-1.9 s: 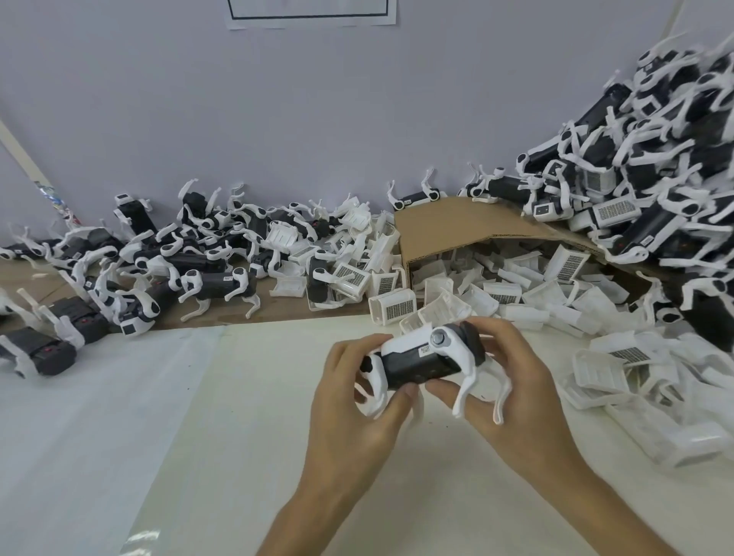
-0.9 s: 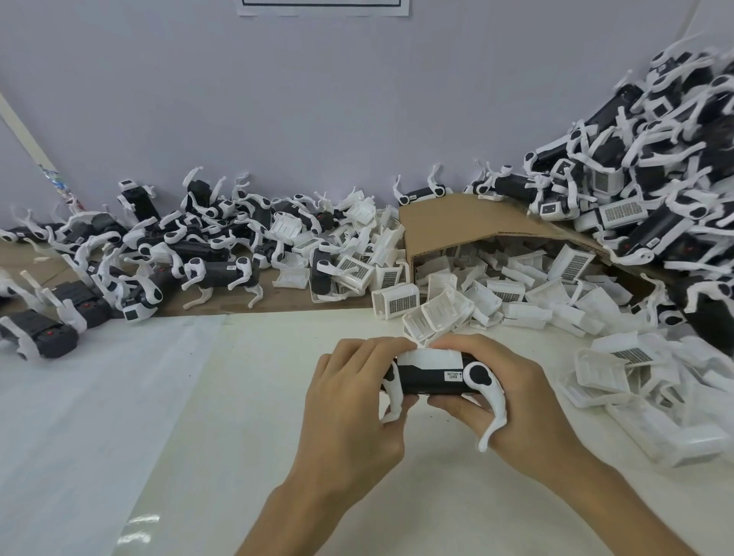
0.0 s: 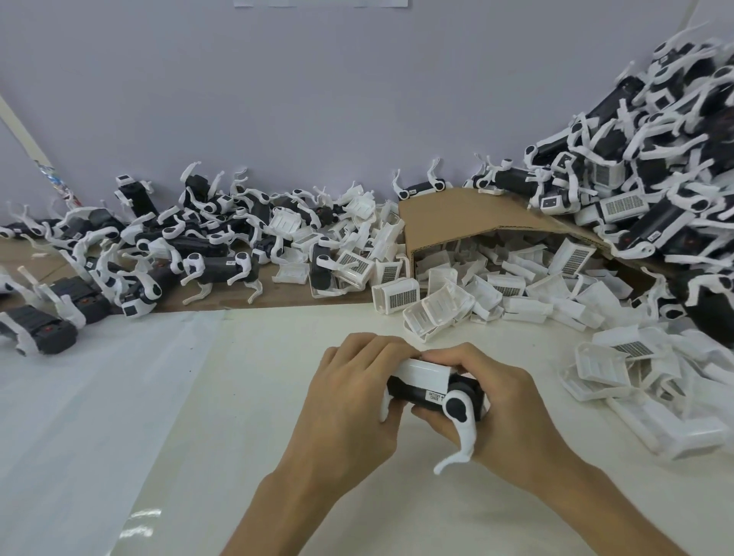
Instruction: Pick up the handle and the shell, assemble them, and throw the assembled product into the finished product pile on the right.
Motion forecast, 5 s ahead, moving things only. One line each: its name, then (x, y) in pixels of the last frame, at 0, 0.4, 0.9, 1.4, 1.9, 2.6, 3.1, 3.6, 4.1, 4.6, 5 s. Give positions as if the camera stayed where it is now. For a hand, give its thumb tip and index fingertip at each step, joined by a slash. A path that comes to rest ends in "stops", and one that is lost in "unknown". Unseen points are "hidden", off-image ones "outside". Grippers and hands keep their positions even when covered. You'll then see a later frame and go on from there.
black and white robot dog body: (434, 389) (432, 389) (434, 367) (438, 378) (433, 351) (444, 377) (425, 401) (433, 373) (423, 376) (427, 380) (430, 384)
left hand: (399, 405)/(417, 356) (404, 413)/(412, 368) (415, 387)/(403, 325) (417, 396)/(415, 347) (405, 374)/(401, 318) (383, 392)/(405, 312) (376, 402)/(388, 339) (423, 388)/(398, 322) (426, 394)/(404, 354) (431, 392)/(415, 341) (419, 398)/(406, 362)
right hand: (412, 414)/(422, 358) (414, 416)/(424, 369) (428, 396)/(437, 353) (427, 407)/(423, 343) (451, 374)/(452, 310) (452, 356)/(427, 337) (431, 361)/(411, 419) (440, 364)/(424, 362) (423, 392)/(411, 355) (426, 380)/(415, 363) (417, 397)/(420, 361)

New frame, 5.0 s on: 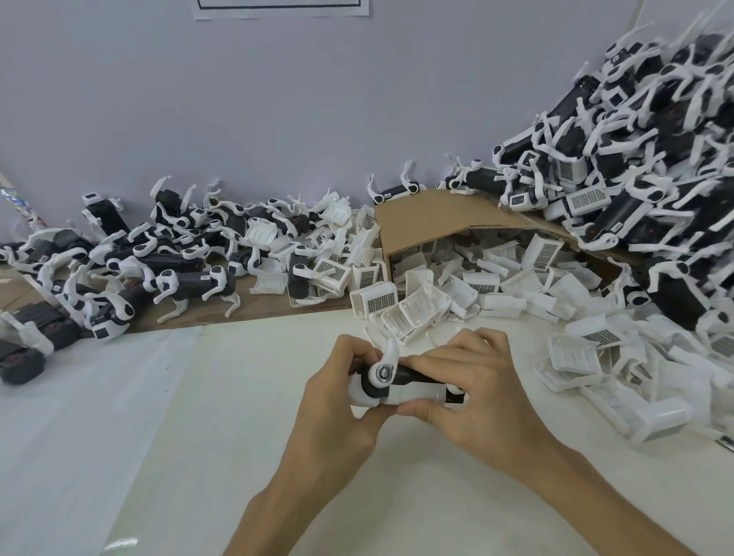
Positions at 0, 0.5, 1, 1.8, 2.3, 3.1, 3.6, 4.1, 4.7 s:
black and white robot dog body: (406, 386) (383, 372) (426, 294) hidden hidden hidden hidden hidden hidden
black and white robot dog body: (194, 284) (194, 284) (194, 284) (194, 284) (194, 284) (196, 285) (239, 298) (296, 342) (309, 350)
white shell with grid panel: hidden hidden hidden hidden hidden (319, 347) (319, 347) (319, 347) (395, 372)
left hand: (397, 401)/(380, 367) (370, 356)/(351, 334) (286, 344)/(300, 342) (425, 390)/(421, 369) (473, 476)/(464, 476) (246, 299)/(222, 263) (259, 309)/(246, 276) (277, 330)/(295, 314) (284, 340)/(277, 326)
right hand: (393, 400)/(396, 364) (410, 384)/(395, 348) (454, 281)/(436, 293) (456, 346)/(442, 333) (465, 344)/(451, 345) (449, 362)/(437, 362) (446, 361)/(433, 353) (446, 369)/(432, 369) (389, 402)/(381, 370)

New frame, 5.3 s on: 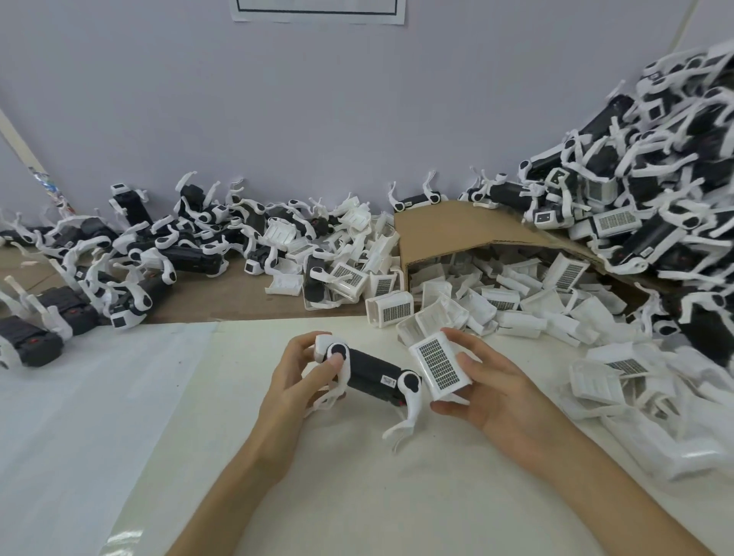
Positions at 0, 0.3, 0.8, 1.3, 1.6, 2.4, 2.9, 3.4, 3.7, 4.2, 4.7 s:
black and white robot dog body: (369, 375) (408, 407) (415, 416) (414, 412) (415, 413) (430, 393) (428, 393) (427, 399) (418, 399) (432, 375) (621, 91)
white shell with grid panel: (439, 365) (438, 381) (421, 399) (419, 395) (422, 396) (429, 374) (425, 374) (421, 381) (408, 386) (431, 360) hidden
left hand: (342, 364)/(342, 345) (374, 386)/(380, 371) (380, 387)/(386, 373) (386, 383)/(380, 366) (393, 385)/(379, 371) (408, 392)/(384, 353) (397, 394)/(387, 357) (389, 401)/(386, 360) (384, 395)/(379, 363) (333, 346)/(351, 334) (319, 384)/(330, 362)
right hand: (454, 359)/(433, 332) (438, 385)/(421, 362) (433, 381)/(406, 388) (411, 423)/(392, 403) (409, 445)/(393, 404) (417, 413)/(408, 354) (414, 415)/(403, 364) (411, 423)/(402, 377) (399, 423)/(390, 371) (435, 377)/(410, 361) (620, 90)/(574, 117)

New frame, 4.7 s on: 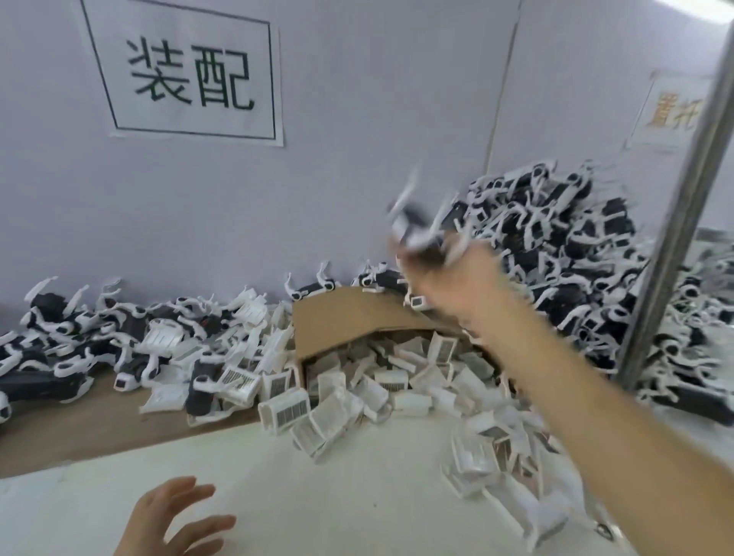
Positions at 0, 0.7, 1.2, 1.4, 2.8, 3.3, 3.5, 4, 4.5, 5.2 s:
black and white robot dog body: (538, 392) (538, 392) (538, 392) (533, 378) (269, 488) hidden hidden hidden hidden hidden
black and white robot dog body: (202, 387) (202, 387) (202, 387) (202, 387) (202, 387) (202, 387) (202, 387) (202, 387) (202, 387) (224, 379)
left hand: (194, 529)/(207, 497) (195, 485)/(218, 487) (194, 493)/(220, 499) (201, 492)/(227, 501) (265, 503)/(264, 496) unknown
right hand: (433, 221)/(408, 238) (453, 428)/(472, 396) (485, 386)/(498, 350) (512, 382)/(530, 351) (274, 546)/(272, 462) unknown

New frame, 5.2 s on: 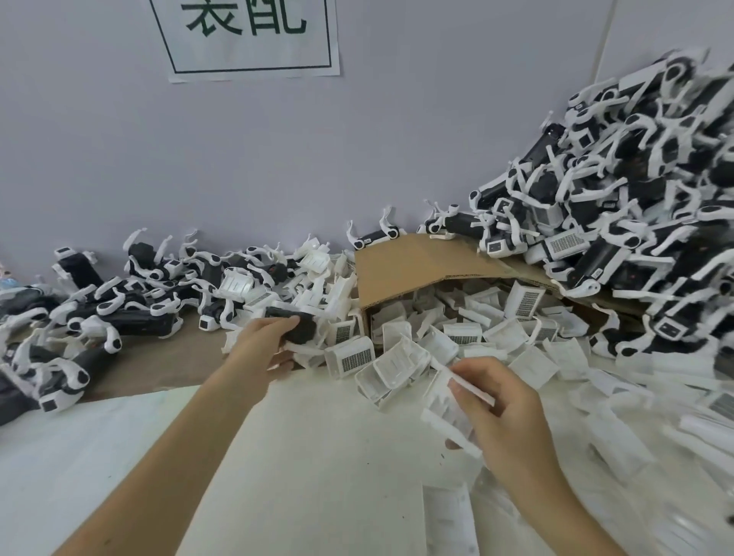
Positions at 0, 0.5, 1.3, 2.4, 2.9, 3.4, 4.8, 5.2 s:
black and white robot dog body: (289, 324) (267, 328) (360, 471) (362, 461) (353, 475) (351, 479) (338, 477) (344, 489)
white shell with grid panel: (455, 410) (465, 379) (403, 431) (372, 441) (370, 456) (353, 450) (344, 479) (349, 486)
left hand: (299, 319)/(292, 325) (295, 340)/(250, 338) (308, 418)/(343, 435) (343, 456)/(368, 397) (365, 469)/(362, 406) (367, 464)/(354, 404) (371, 479)/(361, 411) (376, 487)/(357, 423)
right hand: (451, 382)/(445, 375) (456, 380)/(455, 341) (405, 456)/(380, 400) (388, 471)/(381, 464) (374, 486)/(370, 475) (377, 472)/(361, 473) (355, 498)/(352, 433) (348, 498)/(352, 444)

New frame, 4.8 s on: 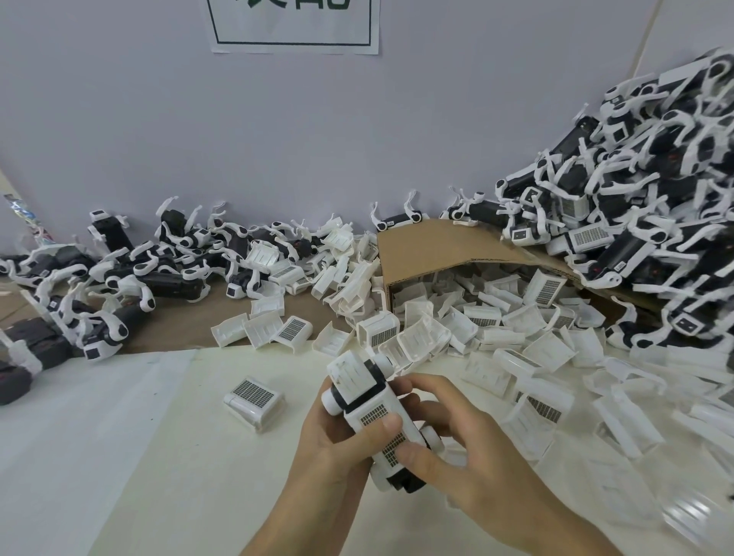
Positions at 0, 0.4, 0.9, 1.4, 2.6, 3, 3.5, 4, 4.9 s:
black and white robot dog body: (376, 424) (380, 435) (377, 428) (373, 426) (550, 107) hidden hidden hidden hidden
white shell with grid panel: (382, 426) (385, 433) (385, 433) (373, 418) (564, 103) hidden hidden hidden hidden
black and white robot dog body: (171, 284) (171, 284) (171, 284) (171, 284) (171, 284) (171, 284) (171, 284) (209, 288) (287, 295)
white shell with grid panel: hidden hidden hidden hidden hidden hidden (512, 387) (499, 388) (472, 392)
left hand: (410, 425)/(394, 372) (411, 434)/(390, 381) (406, 414)/(374, 374) (414, 435)/(380, 375) (306, 407)/(266, 373) unknown
right hand: (392, 443)/(391, 386) (387, 441)/(387, 398) (413, 434)/(399, 386) (398, 448)/(391, 402) (598, 117)/(568, 139) (514, 281)/(516, 250) (493, 399)/(483, 385) unknown

